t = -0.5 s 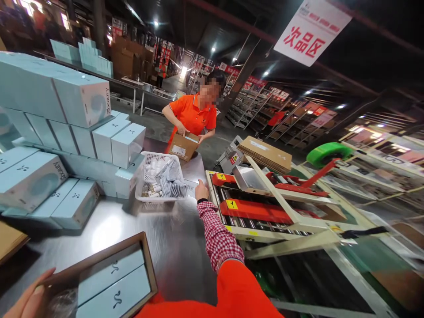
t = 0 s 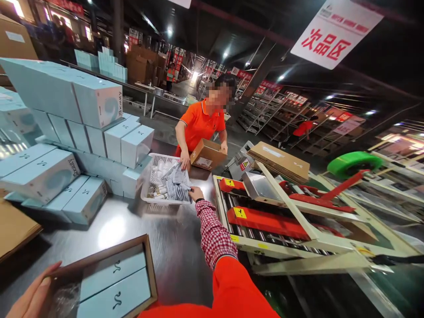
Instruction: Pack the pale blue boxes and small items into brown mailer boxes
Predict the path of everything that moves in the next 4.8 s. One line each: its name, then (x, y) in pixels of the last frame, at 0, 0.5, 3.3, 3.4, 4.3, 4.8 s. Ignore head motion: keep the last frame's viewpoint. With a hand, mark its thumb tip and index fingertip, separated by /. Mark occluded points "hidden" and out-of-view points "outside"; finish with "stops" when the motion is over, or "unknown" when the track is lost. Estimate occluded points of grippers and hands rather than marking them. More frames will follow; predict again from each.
brown mailer box: hidden (102, 293) hidden (231, 191) hidden hidden
brown mailer box: (15, 228) (15, 228) (15, 228) outside hidden outside
right hand: (188, 190)/(190, 188) (209, 191)/(206, 184) unknown

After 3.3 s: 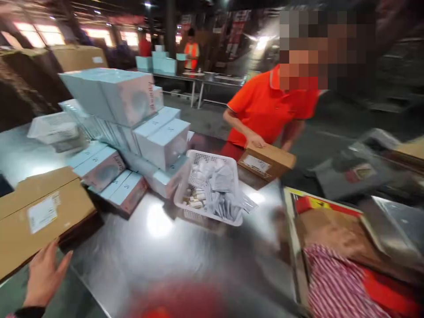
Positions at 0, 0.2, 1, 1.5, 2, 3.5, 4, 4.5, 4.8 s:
brown mailer box: (41, 216) (22, 222) hidden outside outside outside outside outside (40, 302)
left hand: (67, 245)/(55, 232) (59, 237)/(53, 227) outside (31, 262)/(32, 234) outside/(44, 254) outside (65, 259)/(90, 232) (44, 274)/(67, 248) (63, 262)/(79, 245)

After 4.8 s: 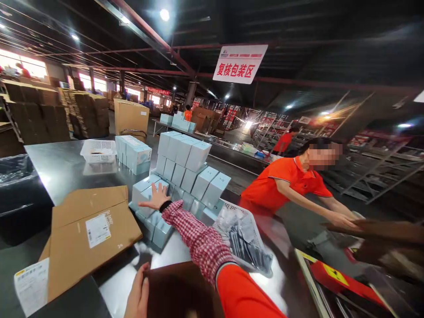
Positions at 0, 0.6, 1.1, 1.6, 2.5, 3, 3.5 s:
brown mailer box: (179, 293) (177, 299) outside outside hidden hidden (194, 288)
pair of pale blue boxes: (149, 194) (164, 208) outside outside outside stops
small item in clear plastic bag: hidden hidden hidden hidden (228, 217) (228, 210) (238, 229)
left hand: (144, 278)/(146, 266) (146, 268)/(148, 260) (167, 275)/(169, 270) (169, 287)/(169, 276) unknown
right hand: (141, 207)/(154, 184) (167, 222)/(170, 202) outside outside (231, 216)/(230, 211) (219, 212)/(222, 209) (244, 231)/(245, 227)

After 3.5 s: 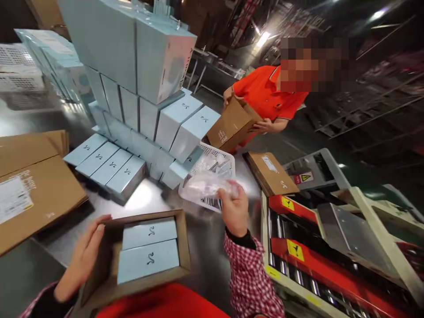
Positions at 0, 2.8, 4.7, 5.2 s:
brown mailer box: (139, 258) (128, 308) (243, 255) (274, 250)
right hand: (215, 189)/(219, 183) (150, 302)/(168, 249) (240, 280)/(245, 253) unknown

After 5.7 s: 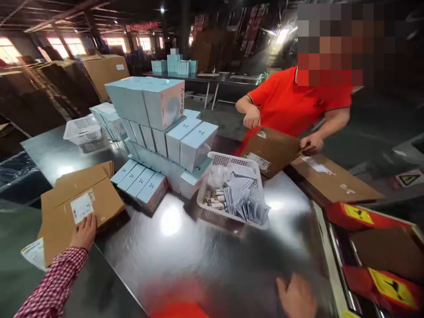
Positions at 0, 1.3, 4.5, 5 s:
brown mailer box: (81, 208) outside (93, 274) (89, 311)
pair of pale blue boxes: (148, 189) (148, 189) (149, 187) (142, 200)
right hand: (181, 226)/(183, 214) outside (128, 200)/(139, 183) (137, 249)/(129, 212)

